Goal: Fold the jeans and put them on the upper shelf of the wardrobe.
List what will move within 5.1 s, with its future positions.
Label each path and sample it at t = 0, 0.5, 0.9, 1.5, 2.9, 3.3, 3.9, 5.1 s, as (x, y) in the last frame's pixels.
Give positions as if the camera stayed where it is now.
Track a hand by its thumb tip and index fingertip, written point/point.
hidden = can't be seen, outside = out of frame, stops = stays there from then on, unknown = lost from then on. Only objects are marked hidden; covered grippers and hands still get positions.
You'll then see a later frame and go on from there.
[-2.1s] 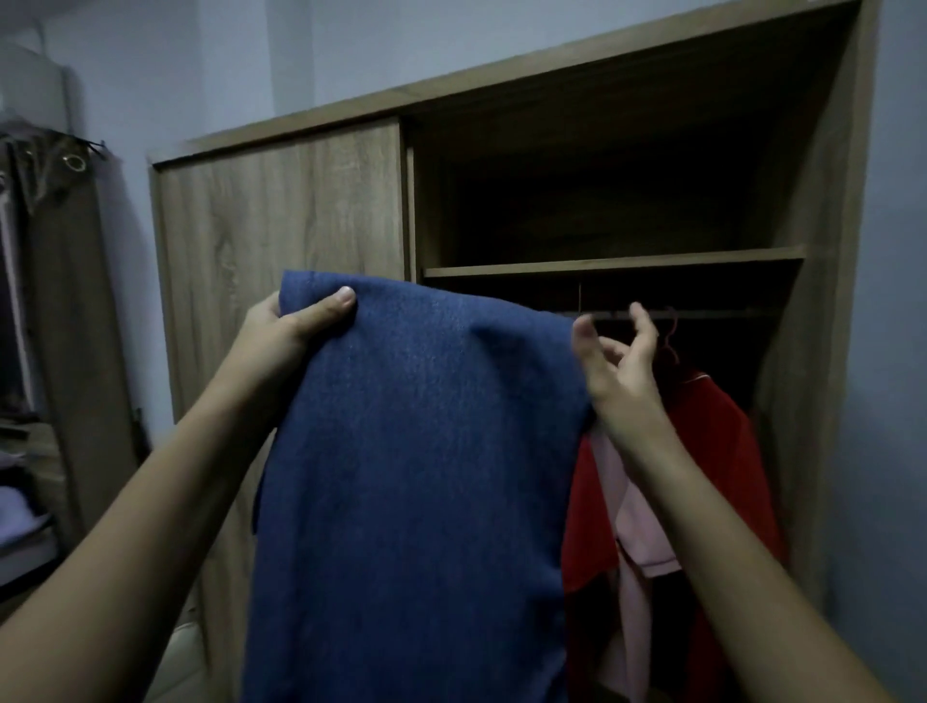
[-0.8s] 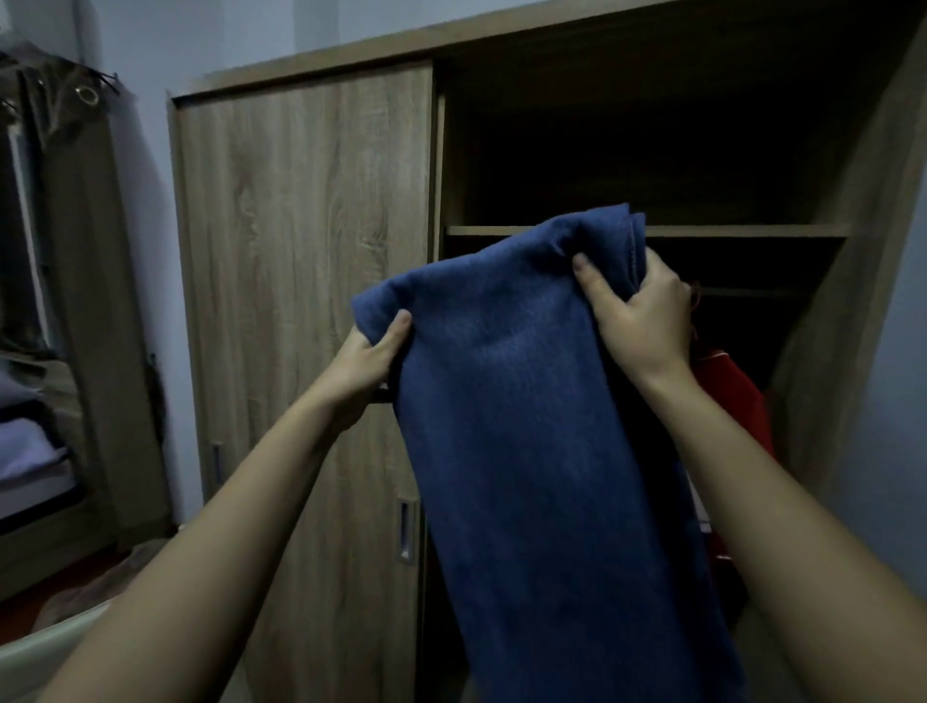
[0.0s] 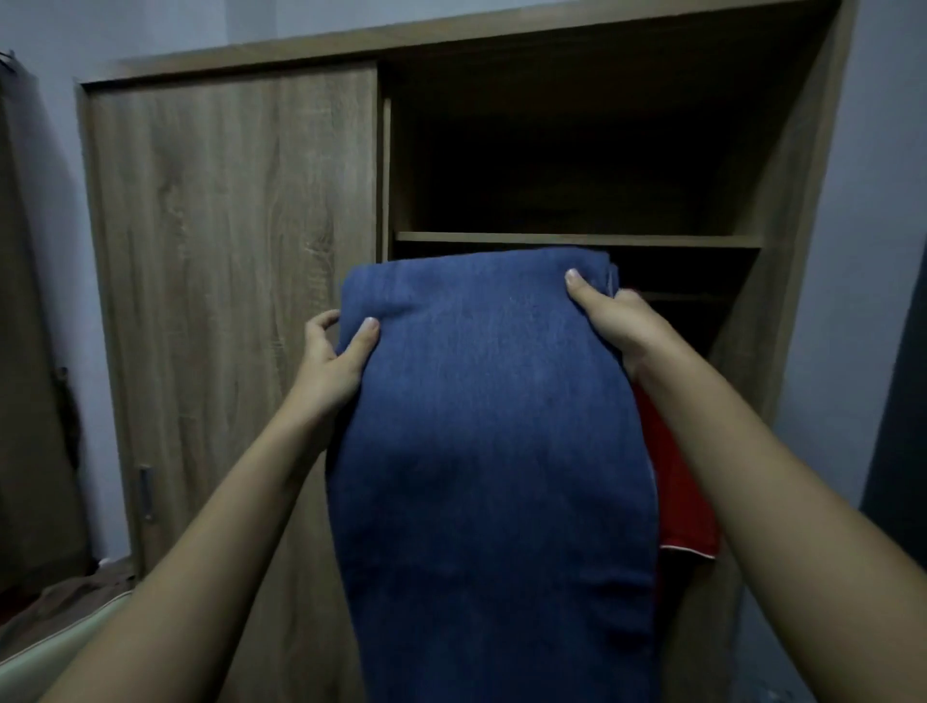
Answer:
blue jeans: (492, 464) (452, 538) (457, 530) (460, 521) (467, 419) (438, 390) (461, 431) (486, 299)
left hand: (377, 318)/(349, 311) (386, 390)/(387, 402) (371, 399)/(357, 395) (376, 374)/(348, 311) (369, 282)/(352, 273) unknown
right hand: (563, 271)/(558, 291) (543, 399)/(524, 423) (560, 412)/(531, 434) (563, 371)/(563, 351) (609, 338)/(586, 332) (555, 365)/(562, 345) (566, 436)/(603, 331) (588, 320)/(617, 260)

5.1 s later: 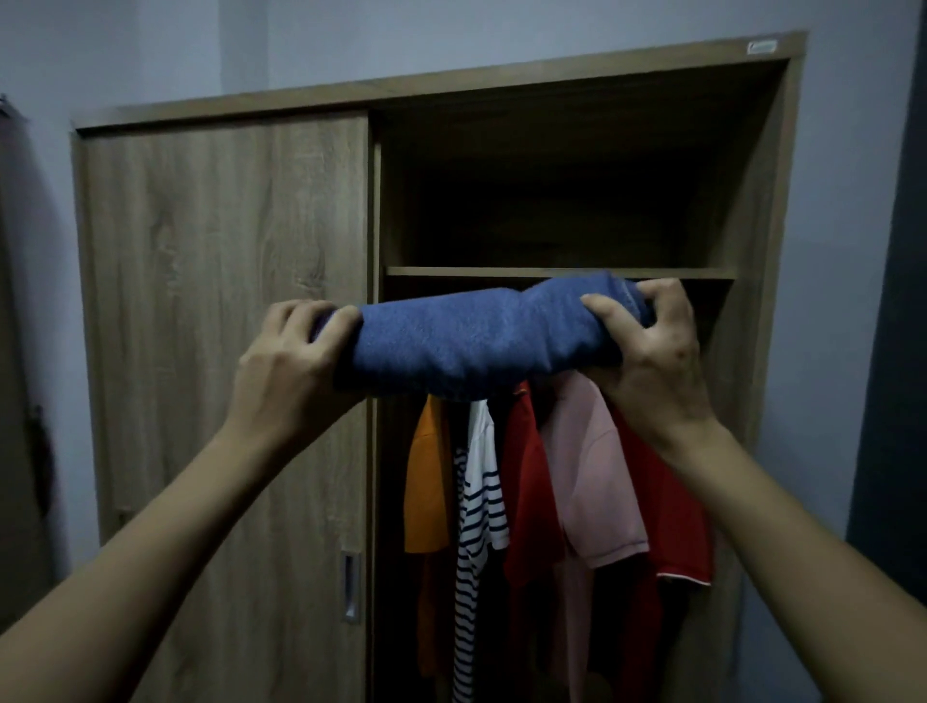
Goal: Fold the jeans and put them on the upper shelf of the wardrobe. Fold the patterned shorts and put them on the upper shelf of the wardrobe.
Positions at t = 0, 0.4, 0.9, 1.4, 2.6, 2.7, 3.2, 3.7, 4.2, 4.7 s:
blue jeans: (478, 336) (454, 371) (504, 233) (570, 199) (590, 249) (600, 250) (617, 253) (534, 264) stops
left hand: (364, 387)/(348, 320) (391, 404)/(400, 343) (426, 262)/(442, 212) (501, 215)/(508, 191) (566, 258)/(566, 230) (576, 269)/(575, 234) (588, 288)/(588, 238) (505, 310)/(493, 276) outside outside
right hand: (574, 352)/(600, 296) (572, 375)/(577, 334) (618, 231)/(605, 199) (651, 195)/(635, 179) (623, 246)/(626, 230) (628, 258)/(634, 235) (640, 279)/(656, 235) (549, 347)/(562, 306) outside/(305, 665) outside

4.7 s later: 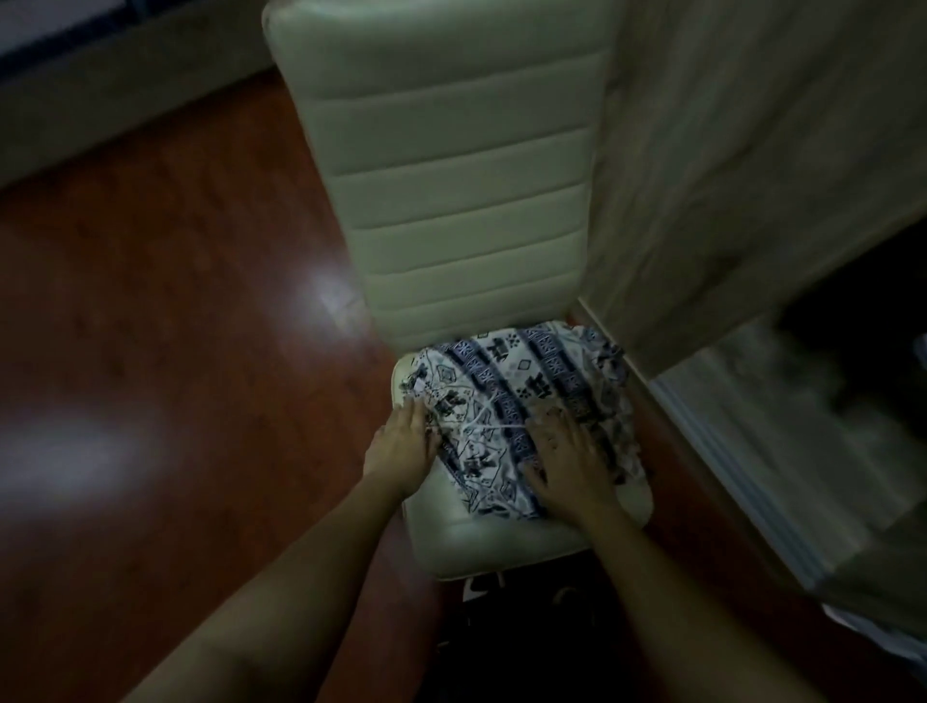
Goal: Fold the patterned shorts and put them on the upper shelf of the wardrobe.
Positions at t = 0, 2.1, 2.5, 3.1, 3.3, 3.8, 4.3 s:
elephant-patterned shorts: (510, 413) outside outside hidden hidden hidden outside

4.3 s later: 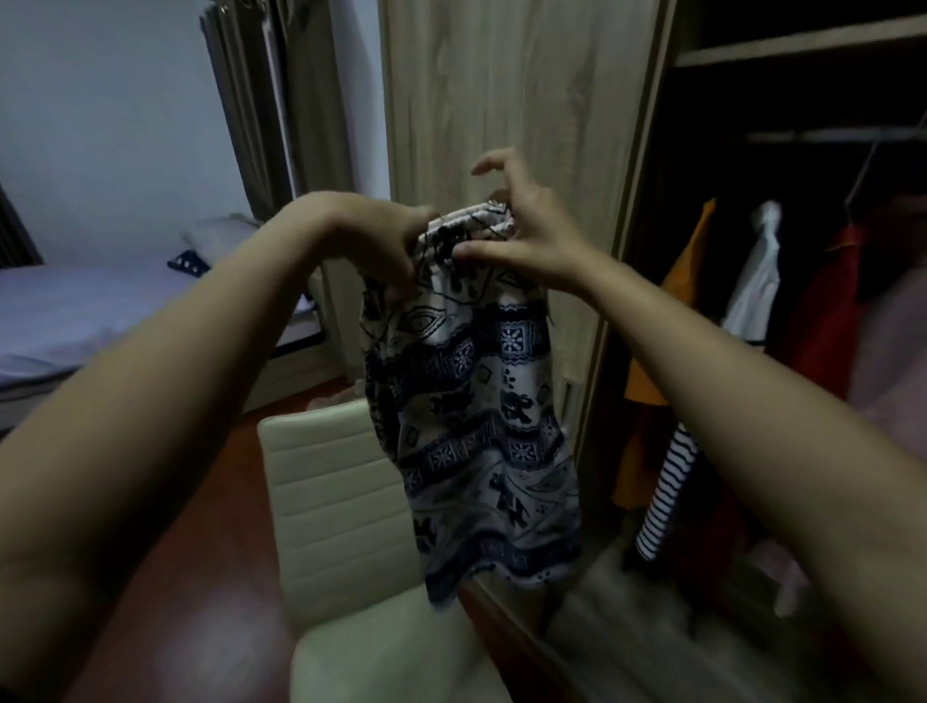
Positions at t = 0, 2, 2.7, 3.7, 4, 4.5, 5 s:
elephant-patterned shorts: (475, 406) outside outside (395, 693) (394, 691) (397, 685) (422, 681)
left hand: (416, 302)/(450, 249) outside outside (386, 689)/(368, 677) outside outside/(326, 702) outside
right hand: (459, 254)/(482, 184) (453, 632)/(453, 629) outside/(358, 692) (396, 672)/(403, 644) outside/(386, 679) (377, 702)/(384, 673) (419, 625)/(428, 602)

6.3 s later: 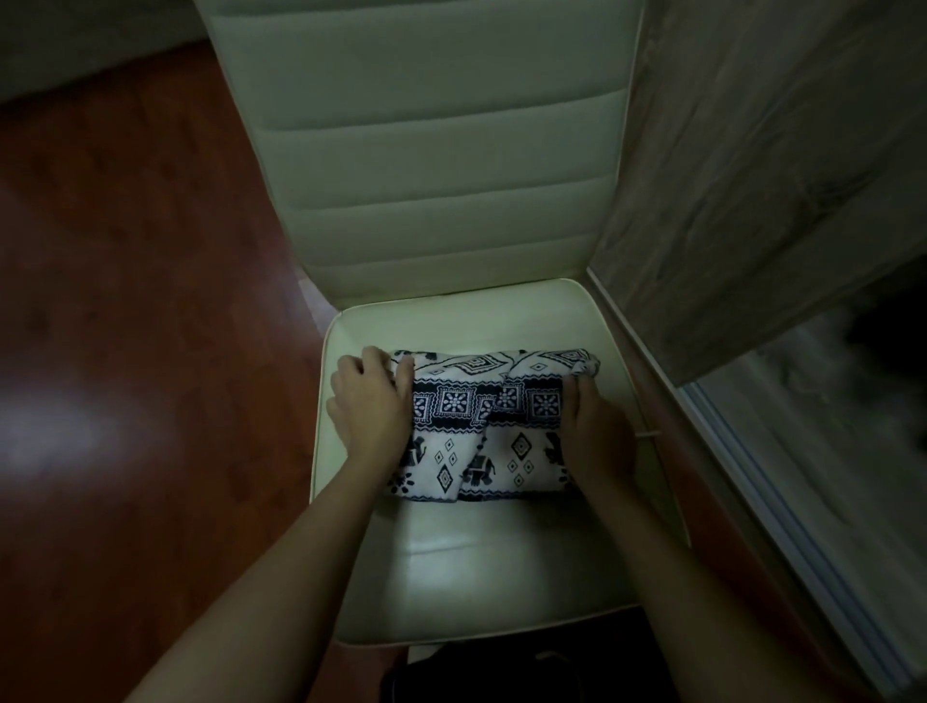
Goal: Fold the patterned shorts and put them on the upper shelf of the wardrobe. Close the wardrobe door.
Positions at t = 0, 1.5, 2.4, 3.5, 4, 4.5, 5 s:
elephant-patterned shorts: (485, 425) (611, 210) hidden hidden hidden hidden hidden
left hand: (406, 357)/(384, 368) (435, 113)/(388, 175) unknown
right hand: (571, 375)/(570, 389) (905, 108)/(873, 176) unknown

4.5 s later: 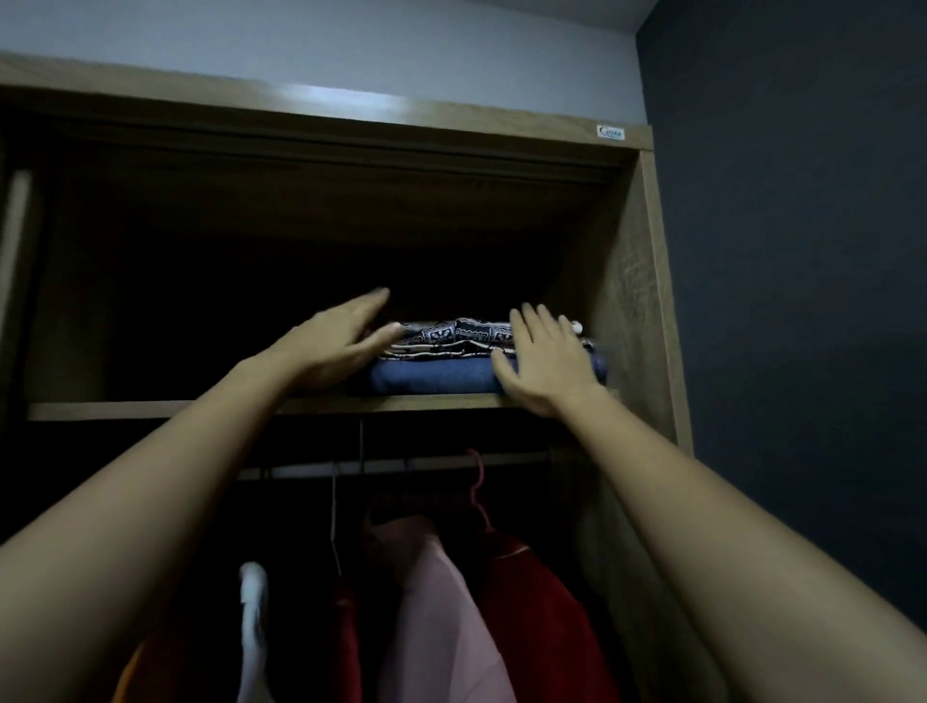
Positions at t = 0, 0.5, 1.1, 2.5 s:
left hand: (399, 329)/(380, 288) outside outside outside
right hand: (486, 353)/(510, 312) outside outside outside

